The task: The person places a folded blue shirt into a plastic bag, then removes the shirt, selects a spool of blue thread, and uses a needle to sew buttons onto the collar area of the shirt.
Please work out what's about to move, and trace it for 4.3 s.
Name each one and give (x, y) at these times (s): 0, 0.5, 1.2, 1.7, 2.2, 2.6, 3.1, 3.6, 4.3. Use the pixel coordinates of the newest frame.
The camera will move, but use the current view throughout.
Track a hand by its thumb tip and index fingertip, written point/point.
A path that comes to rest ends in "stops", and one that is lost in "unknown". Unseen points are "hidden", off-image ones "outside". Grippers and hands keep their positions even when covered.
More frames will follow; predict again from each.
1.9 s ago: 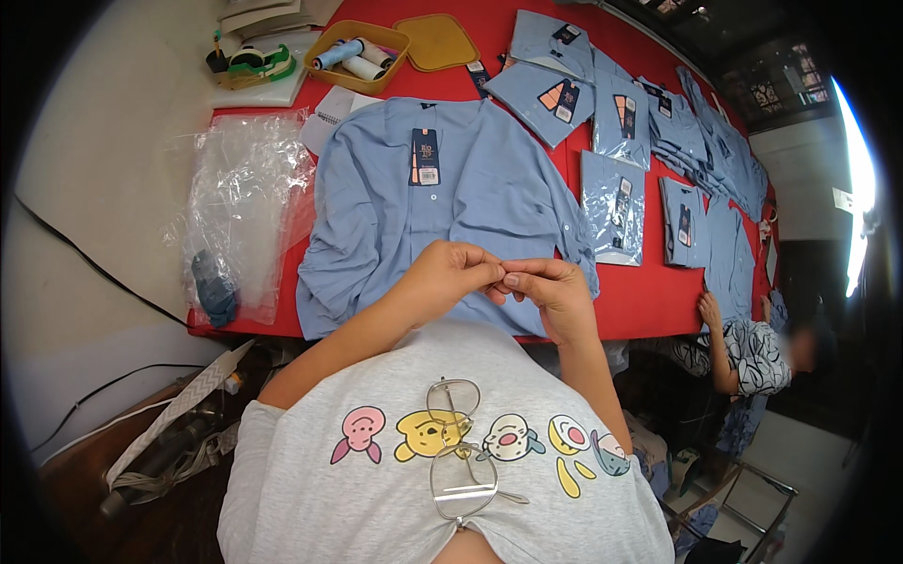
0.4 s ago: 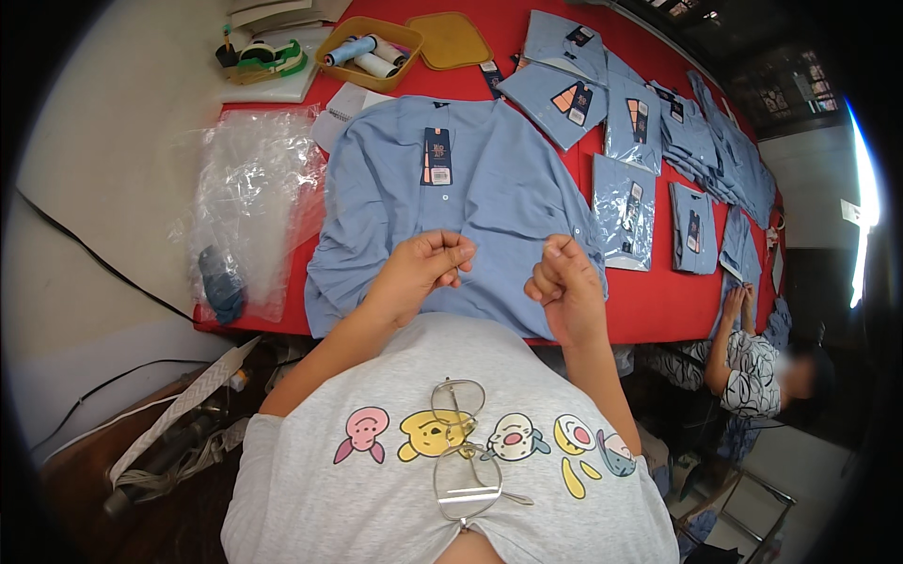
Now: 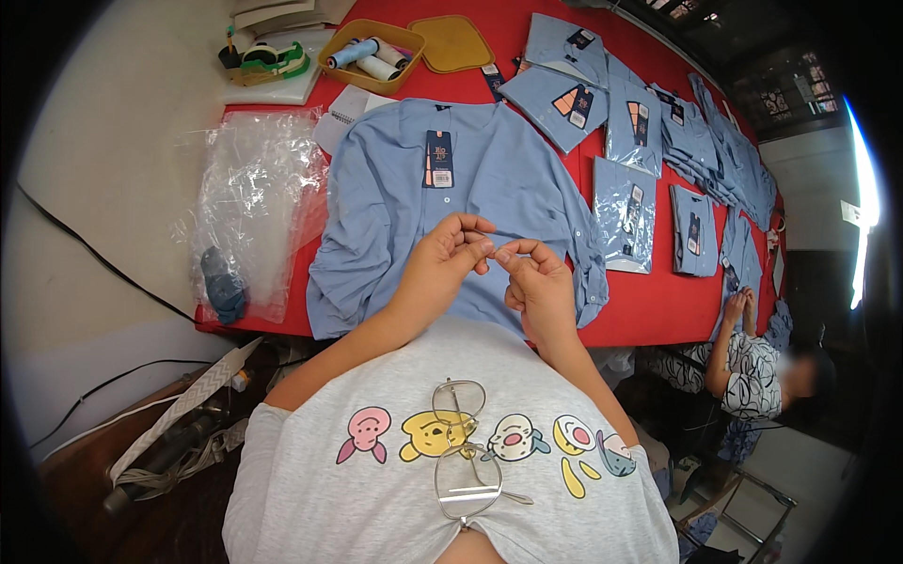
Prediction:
sewing needle with blue thread: (492, 254) (507, 251) (488, 259) (494, 260) (486, 240) (481, 238) (474, 235) (511, 231) (569, 230)
left hand: (489, 245)/(492, 235) (495, 254)/(496, 256) (481, 256)/(485, 265) (474, 261)/(473, 266) (465, 235)/(462, 238) (459, 229)/(456, 230) (474, 209)/(481, 208) (500, 228)/(508, 226) (473, 281)/(470, 287)
right hand: (503, 252)/(503, 254) (514, 250)/(510, 246) (499, 264)/(494, 259) (509, 274)/(503, 265) (496, 255)/(500, 248) (490, 245)/(492, 242) (483, 236)/(471, 243) (517, 243)/(520, 235) (582, 231)/(571, 230)

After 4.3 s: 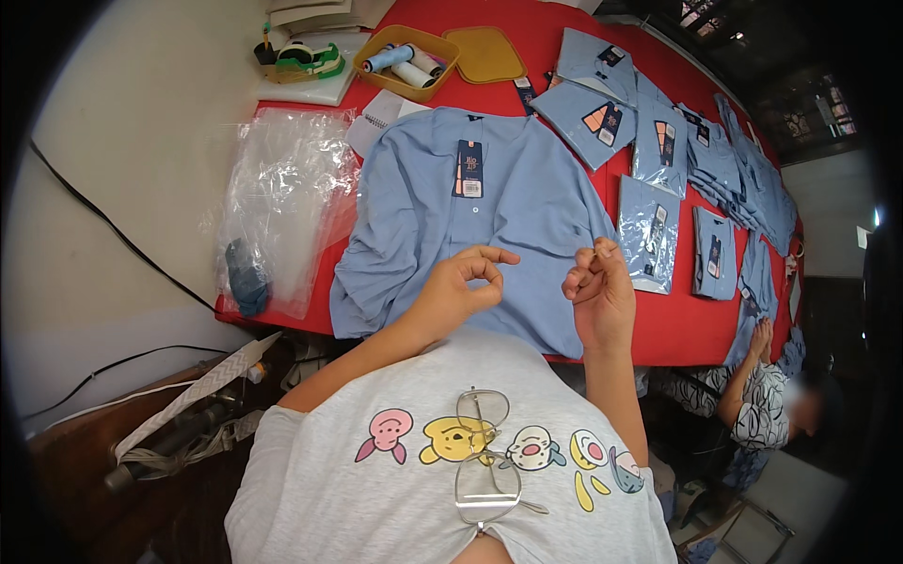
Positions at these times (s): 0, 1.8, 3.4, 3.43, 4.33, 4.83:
light blue button-up shirt with hang tags: (473, 226) (468, 240) (491, 278) (491, 280) (487, 289) (488, 289)
sewing needle with blue thread: (594, 247) hidden (563, 219) (564, 222) (532, 290) hidden
left hand: (498, 292)/(495, 297) (421, 177)/(428, 158) (526, 304)/(524, 304) (527, 308)/(525, 309) (521, 332)/(522, 316) (519, 325)/(519, 296)
right hand: (606, 248)/(596, 247) (507, 138)/(513, 116) (568, 216)/(559, 213) (570, 219)/(561, 216) (537, 298)/(528, 294) (544, 313)/(531, 301)

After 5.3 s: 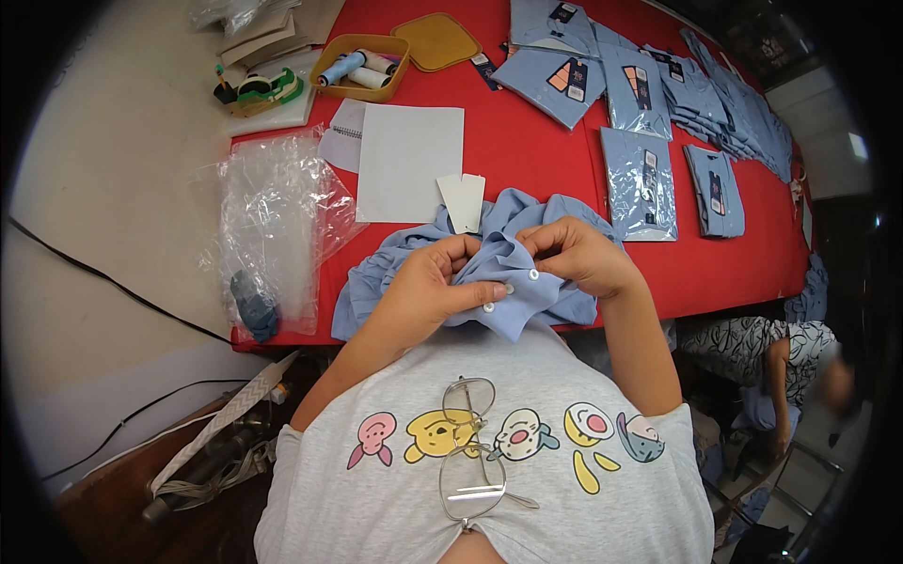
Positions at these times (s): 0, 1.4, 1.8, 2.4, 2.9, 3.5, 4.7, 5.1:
sewing needle with blue thread: hidden (653, 256) (655, 247) (495, 237) (482, 249) hidden (599, 164) hidden
left hand: (508, 295)/(503, 262) (495, 262)/(489, 231) (483, 253)/(481, 227) (485, 251)/(481, 223) (485, 260)/(483, 238) (464, 300)/(471, 280) (485, 288)/(488, 264) (490, 292)/(492, 256)
right hand: (528, 277)/(514, 271) (727, 229)/(708, 220) (703, 238)/(704, 213) (526, 254)/(513, 235) (504, 271)/(492, 249) (488, 262)/(479, 266) (640, 152)/(632, 154) (487, 257)/(467, 246)

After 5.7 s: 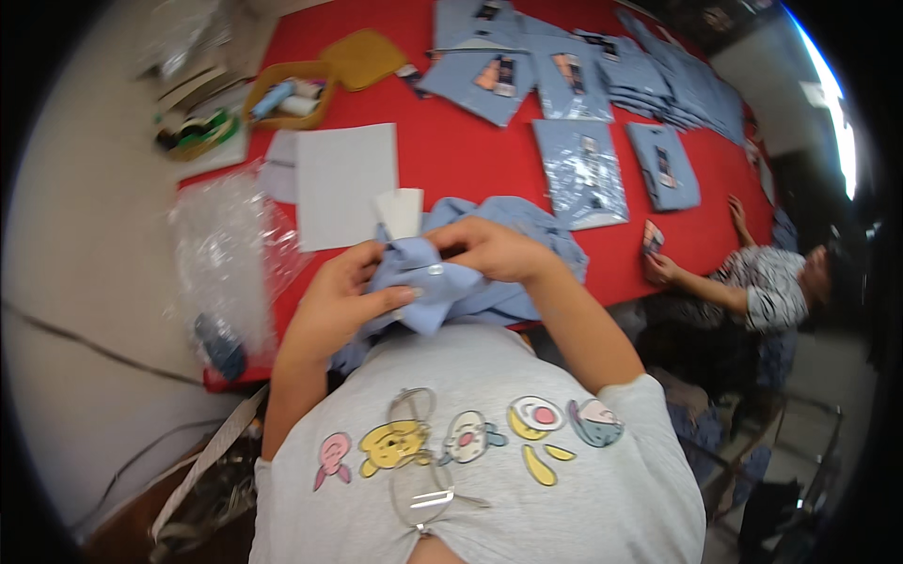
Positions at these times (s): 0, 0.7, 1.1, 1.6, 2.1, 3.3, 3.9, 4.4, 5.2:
light blue button-up shirt with hang tags: (444, 275) (435, 272) (419, 278) (419, 279) (415, 282) (415, 282) (419, 277) (416, 282) (408, 279)
sewing needle with blue thread: hidden hidden hidden hidden hidden hidden hidden (448, 259) (407, 249)
left hand: (412, 299)/(407, 261) (422, 297)/(418, 263) (427, 289)/(421, 257) (430, 289)/(420, 259) (428, 293)/(418, 258) (422, 293)/(414, 260) (425, 286)/(416, 251) (421, 276)/(410, 243) (404, 261)/(397, 229)
right hand: (435, 276)/(414, 270) (448, 280)/(438, 277) (449, 276)/(441, 273) (453, 276)/(445, 273) (451, 276)/(437, 270) (452, 272)/(440, 265) (456, 241)/(452, 226) (492, 239)/(490, 226) (433, 251)/(422, 238)

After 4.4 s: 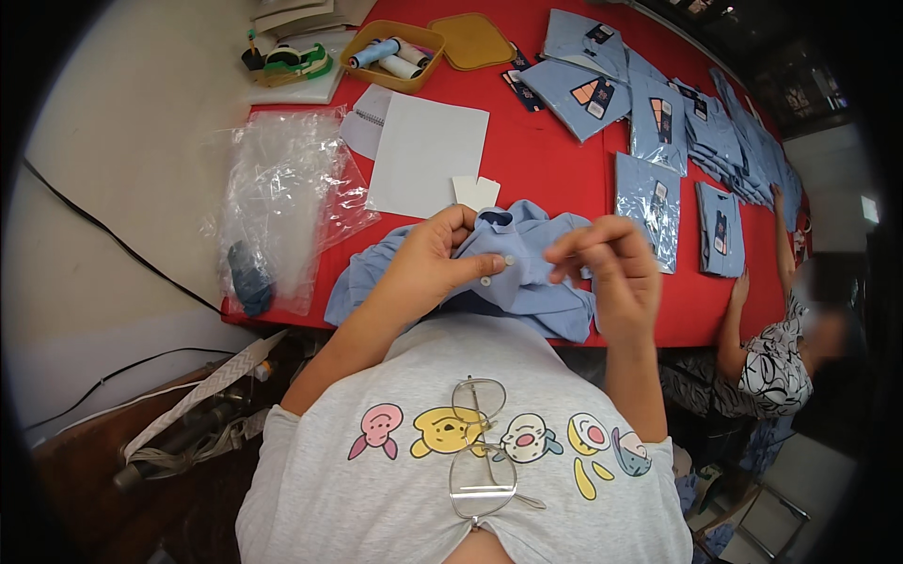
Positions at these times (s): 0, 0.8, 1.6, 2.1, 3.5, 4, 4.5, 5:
sewing needle with blue thread: (546, 259) (505, 237) (496, 244) hidden (657, 190) hidden hidden hidden
left hand: (502, 267)/(497, 233) (493, 247)/(491, 215) (492, 249)/(491, 221) (493, 291)/(501, 260) (505, 279)/(505, 252) (506, 283)/(511, 251) (503, 277)/(506, 244) (500, 279)/(504, 243)
right hand: (592, 254)/(594, 242) (528, 247)/(525, 232) (515, 255)/(505, 231) (502, 247)/(484, 241) (667, 193)/(662, 197) (495, 237)/(483, 230) (523, 262)/(504, 248) (521, 263)/(502, 251)

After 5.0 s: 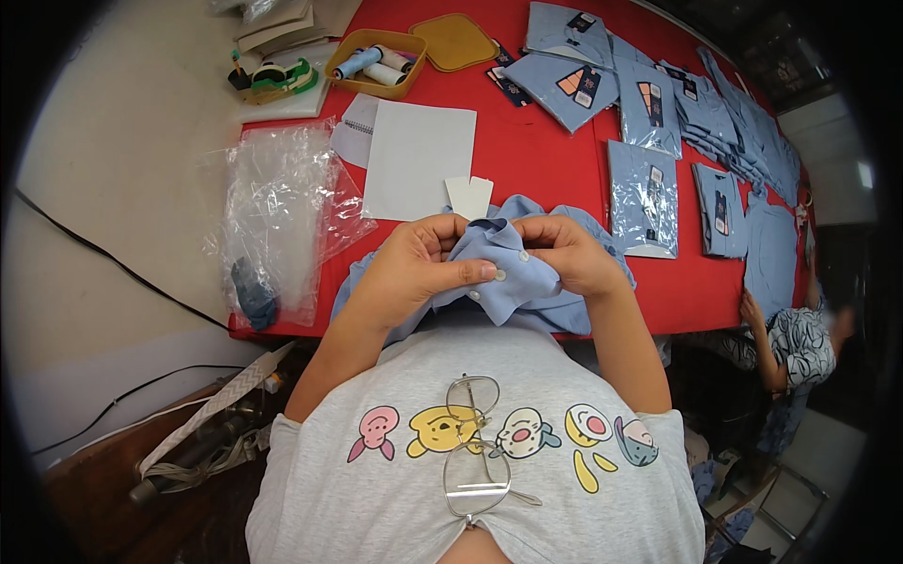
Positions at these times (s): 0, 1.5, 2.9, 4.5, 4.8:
sewing needle with blue thread: hidden hidden (506, 244) (489, 229) (482, 236)
left hand: (492, 278)/(495, 241) (496, 270)/(495, 236) (486, 246)/(481, 220) (483, 231)/(474, 203) (476, 235)/(471, 206)
right hand: (513, 260)/(494, 249) (516, 257)/(505, 252) (522, 242)/(521, 229) (515, 241)/(509, 226) (502, 248)/(499, 235)

